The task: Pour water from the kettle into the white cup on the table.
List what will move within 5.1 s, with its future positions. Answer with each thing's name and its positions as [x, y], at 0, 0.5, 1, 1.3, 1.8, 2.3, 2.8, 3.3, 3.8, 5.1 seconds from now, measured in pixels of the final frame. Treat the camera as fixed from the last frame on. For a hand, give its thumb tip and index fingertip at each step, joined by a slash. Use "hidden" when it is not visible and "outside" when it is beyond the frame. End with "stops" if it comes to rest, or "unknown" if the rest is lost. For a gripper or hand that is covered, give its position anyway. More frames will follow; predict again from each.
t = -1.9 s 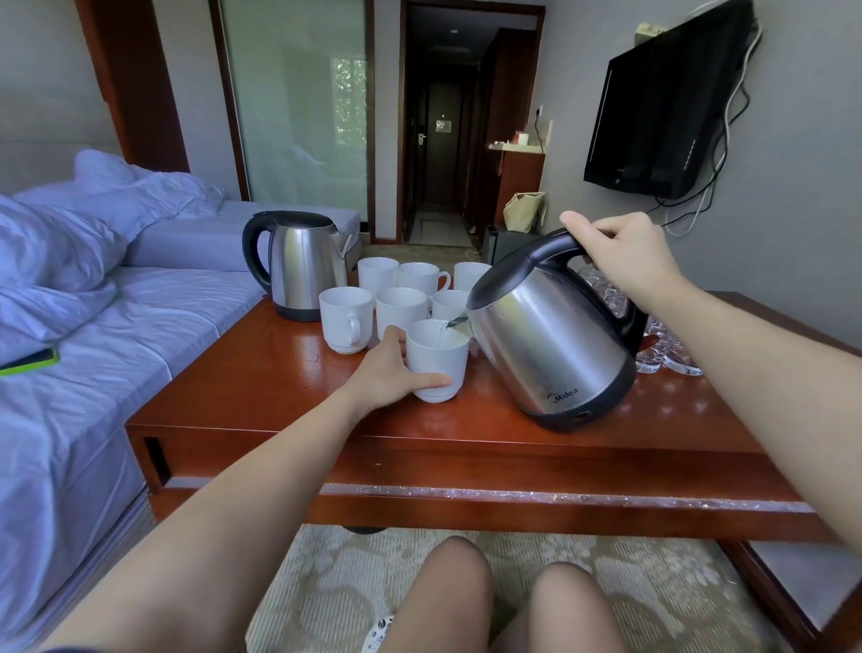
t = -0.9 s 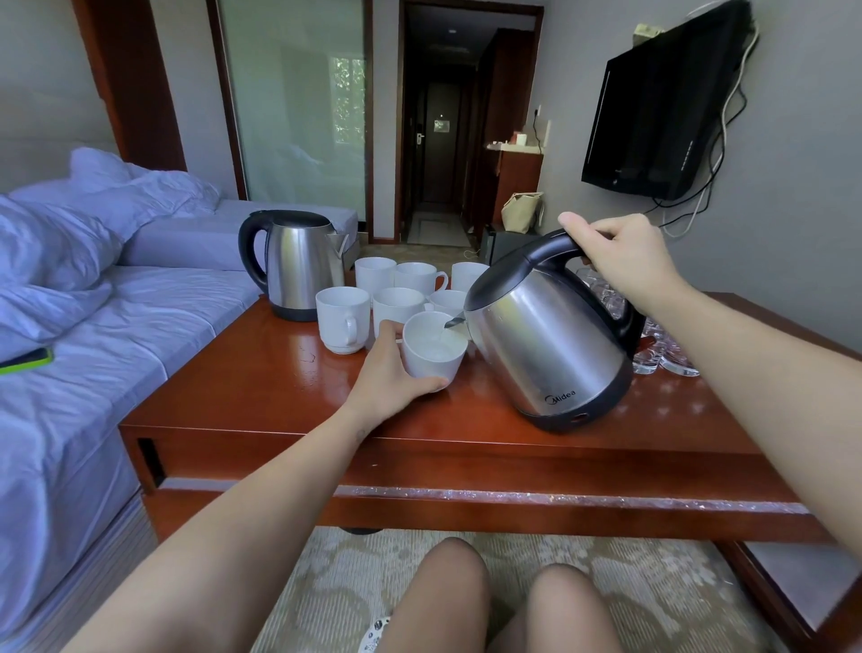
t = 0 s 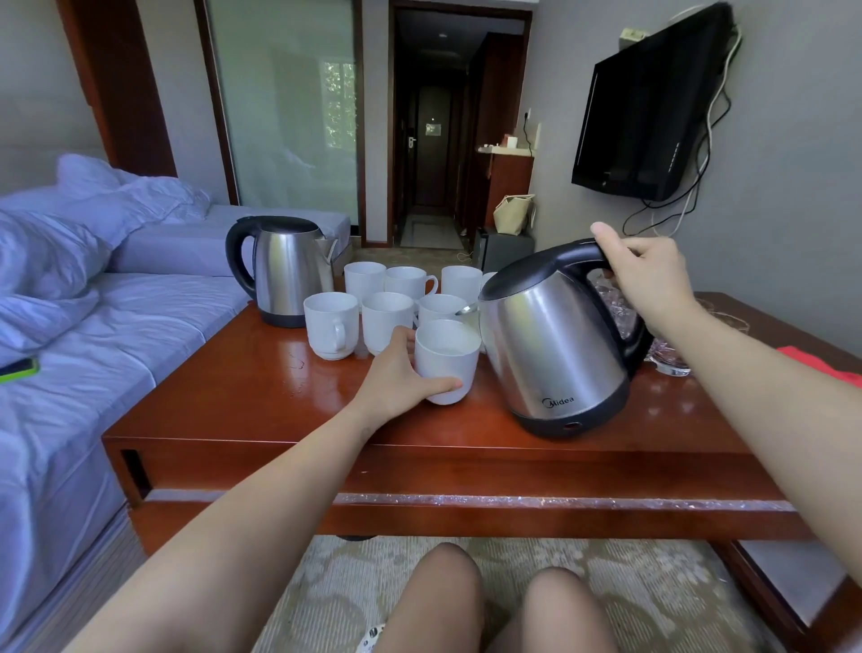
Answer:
steel Midea kettle with black handle: [555, 343] [600, 351] [634, 354] [644, 356] stops
white ceramic cup: [446, 361] [485, 365] [518, 358] [537, 349] [551, 335] [546, 325] stops
white ceramic cup: [477, 302] [477, 302] [477, 302] [477, 302] [477, 302] [477, 302] [498, 319] [495, 319] [496, 312] [501, 330]
left hand: [459, 379]/[423, 342] [500, 382]/[463, 343] [535, 374]/[504, 336] [549, 364]/[513, 335] [556, 347]/[523, 332] [544, 336]/[531, 340] [513, 317]/[472, 285] [515, 321]/[476, 297] [517, 315]/[478, 291] [574, 295]/[544, 270]
right hand: [598, 223]/[610, 278] [688, 255]/[678, 307] [748, 271]/[725, 324] [764, 277]/[732, 323] [765, 268]/[727, 307] [761, 280]/[724, 312] [764, 282]/[736, 320] [762, 282]/[746, 326] [763, 278]/[745, 326] [759, 286]/[736, 323]

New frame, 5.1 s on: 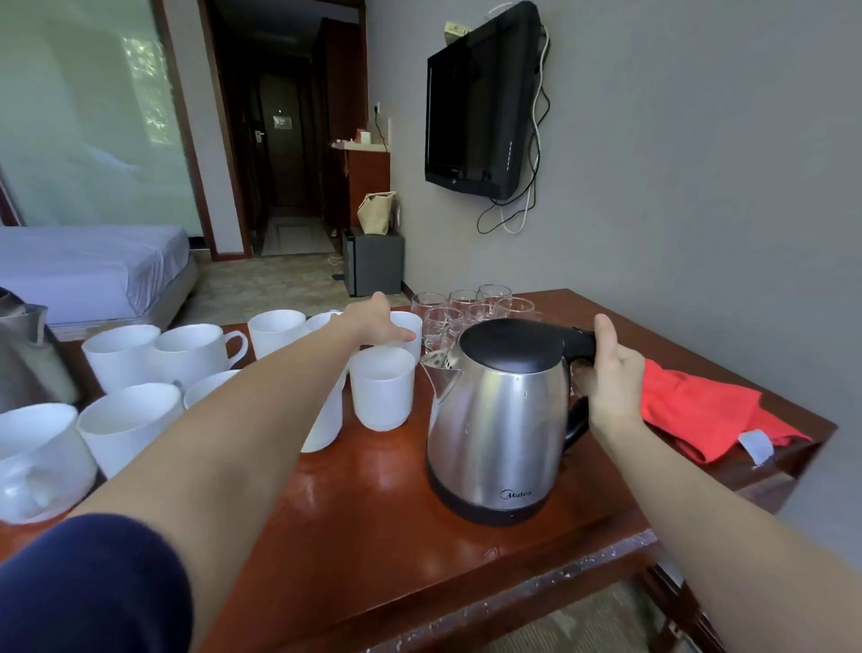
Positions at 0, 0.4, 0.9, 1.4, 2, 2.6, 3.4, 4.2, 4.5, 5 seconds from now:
steel Midea kettle with black handle: [500, 417] [497, 418] [495, 418] [484, 420] [483, 454] [396, 476] [391, 470] [379, 463] [362, 459] [372, 458]
white ceramic cup: [403, 334] [401, 333] [403, 326] [396, 296] [288, 433] [243, 488] [230, 502] [188, 504] [190, 505] [185, 513]
left hand: [414, 335]/[378, 305] [420, 342]/[376, 301] [421, 328]/[379, 299] [420, 291]/[375, 238] [311, 413]/[253, 353] [265, 485]/[211, 420] [278, 516]/[199, 463] [223, 533]/[169, 462] [224, 529]/[175, 459] [226, 536]/[162, 468]
right hand: [595, 317]/[580, 368] [593, 316]/[584, 371] [596, 319]/[576, 372] [592, 329]/[568, 384] [598, 362]/[611, 447] [495, 351]/[492, 390] [474, 325]/[486, 373] [432, 305]/[448, 347] [396, 294]/[429, 346] [383, 288]/[442, 349]

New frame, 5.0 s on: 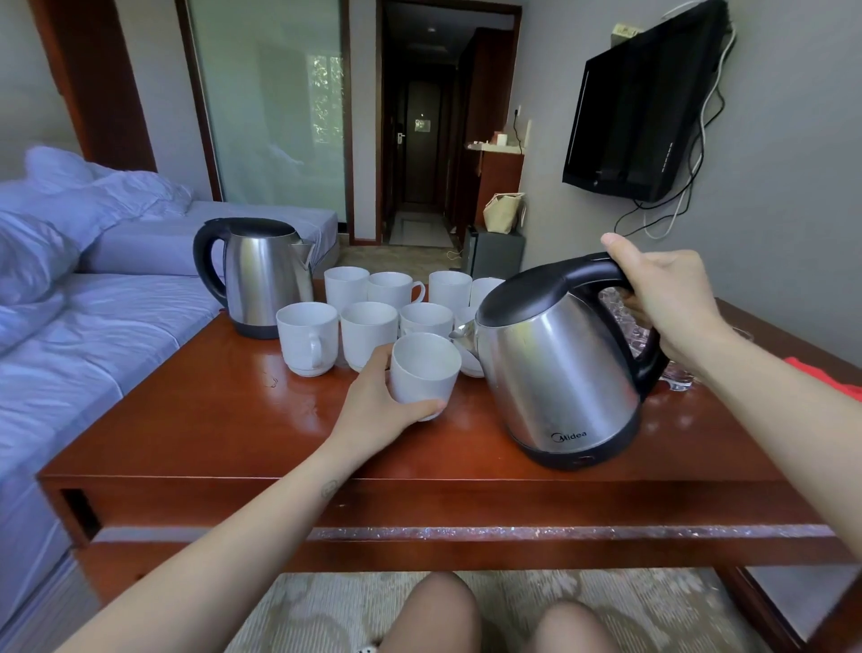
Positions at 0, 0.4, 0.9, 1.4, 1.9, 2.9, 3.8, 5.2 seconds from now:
steel Midea kettle with black handle: [558, 366] [551, 364] [543, 362] [538, 360] [533, 359] [534, 363] stops
left hand: [443, 399]/[409, 346] [437, 407]/[402, 349] [433, 406]/[396, 348] [430, 405]/[391, 347] [428, 405]/[389, 349] stops
right hand: [601, 233]/[627, 294] [582, 228]/[616, 290] [563, 226]/[599, 284] [547, 229]/[597, 280] [537, 229]/[595, 275] [534, 226]/[584, 281] [534, 229]/[576, 285] [539, 232]/[581, 289]

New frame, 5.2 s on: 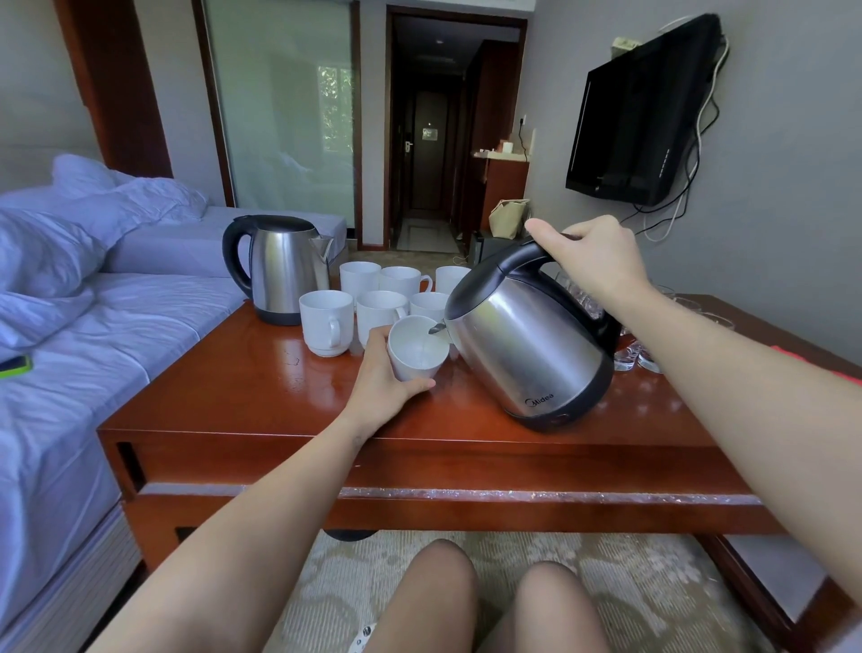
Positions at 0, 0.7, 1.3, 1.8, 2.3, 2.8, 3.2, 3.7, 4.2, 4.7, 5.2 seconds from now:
steel Midea kettle with black handle: [529, 338] [525, 339] [527, 340] [527, 340] [525, 338] [525, 339] [525, 337] [525, 339] [535, 340] [578, 351] [619, 356]
white ceramic cup: [418, 350] [418, 351] [418, 349] [418, 351] [418, 350] [418, 350] [419, 351] [419, 351] [426, 356] [457, 366] [490, 365]
left hand: [435, 383]/[399, 333] [436, 381]/[400, 332] [436, 382]/[403, 333] [435, 384]/[401, 334] [435, 382]/[401, 332] [435, 383]/[401, 333] [435, 383]/[401, 334] [434, 384]/[401, 335] [444, 380]/[413, 333] [474, 380]/[446, 339] [509, 378]/[478, 339]
right hand: [531, 220]/[567, 269] [518, 220]/[558, 266] [525, 221]/[570, 266] [519, 222]/[562, 268] [518, 220]/[551, 268] [518, 220]/[553, 268] [518, 220]/[559, 267] [519, 220]/[552, 264] [545, 222]/[590, 266] [647, 246]/[673, 301] [719, 267]/[737, 327]

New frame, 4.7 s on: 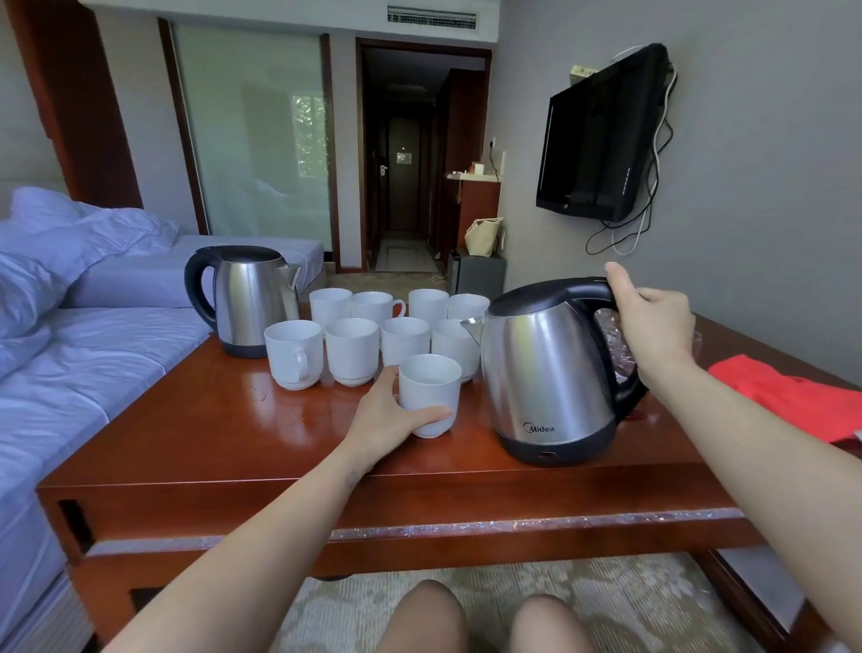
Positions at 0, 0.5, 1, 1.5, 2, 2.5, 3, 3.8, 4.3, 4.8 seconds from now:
steel Midea kettle with black handle: [551, 372] [591, 374] [604, 373] [605, 373] [605, 375] [589, 368] [588, 379] stops
white ceramic cup: [430, 393] [464, 390] [498, 376] [508, 372] [502, 378] [499, 377] [500, 376] [500, 376] [500, 377] [486, 332]
left hand: [447, 407]/[417, 366] [483, 403]/[450, 364] [518, 390]/[487, 355] [527, 386]/[488, 361] [518, 390]/[482, 361] [516, 383]/[476, 348] [475, 289]/[452, 263] [464, 276]/[464, 277] [485, 373]/[476, 391] [459, 334]/[463, 350]
right hand: [609, 265]/[638, 319] [680, 283]/[702, 341] [701, 288]/[712, 351] [704, 289]/[716, 349] [711, 297]/[714, 353] [688, 304]/[682, 298] [569, 264]/[556, 264] [493, 279]/[496, 284] [516, 332]/[524, 322] [476, 300]/[517, 289]

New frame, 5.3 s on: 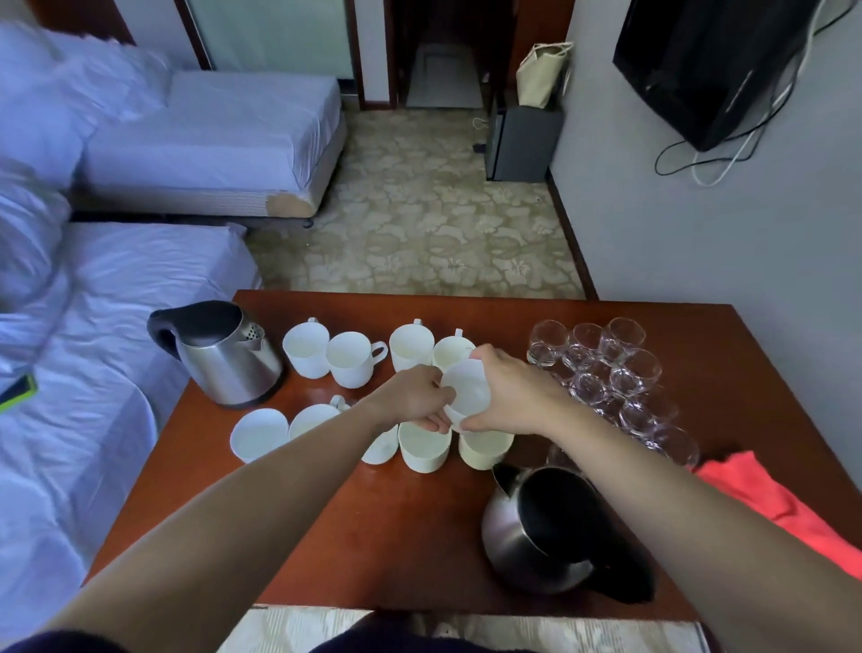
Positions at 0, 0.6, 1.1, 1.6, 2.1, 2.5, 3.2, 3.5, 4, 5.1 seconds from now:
steel Midea kettle with black handle: [545, 532] [545, 532] [545, 532] [545, 532] [545, 532] [545, 532] [543, 526] [552, 497] [561, 443] [507, 306]
white ceramic cup: [466, 393] [498, 350] [495, 364] [496, 361] [497, 366] [497, 366] [497, 366] [497, 366] [497, 366] hidden
left hand: [449, 394]/[449, 396] [456, 371]/[458, 326] [461, 385]/[460, 325] [463, 382]/[459, 326] [481, 382]/[478, 331] [490, 454]/[498, 401] [526, 576]/[515, 502] [551, 547]/[521, 460] [547, 472]/[528, 403] [446, 380]/[450, 329]
right hand: [459, 425]/[473, 358] [494, 374]/[502, 327] [497, 384]/[500, 340] [491, 380]/[497, 330] [509, 379]/[512, 341] [553, 449]/[557, 410] [599, 583]/[612, 569] [630, 545]/[625, 538] [652, 479]/[651, 481] [542, 287]/[560, 321]

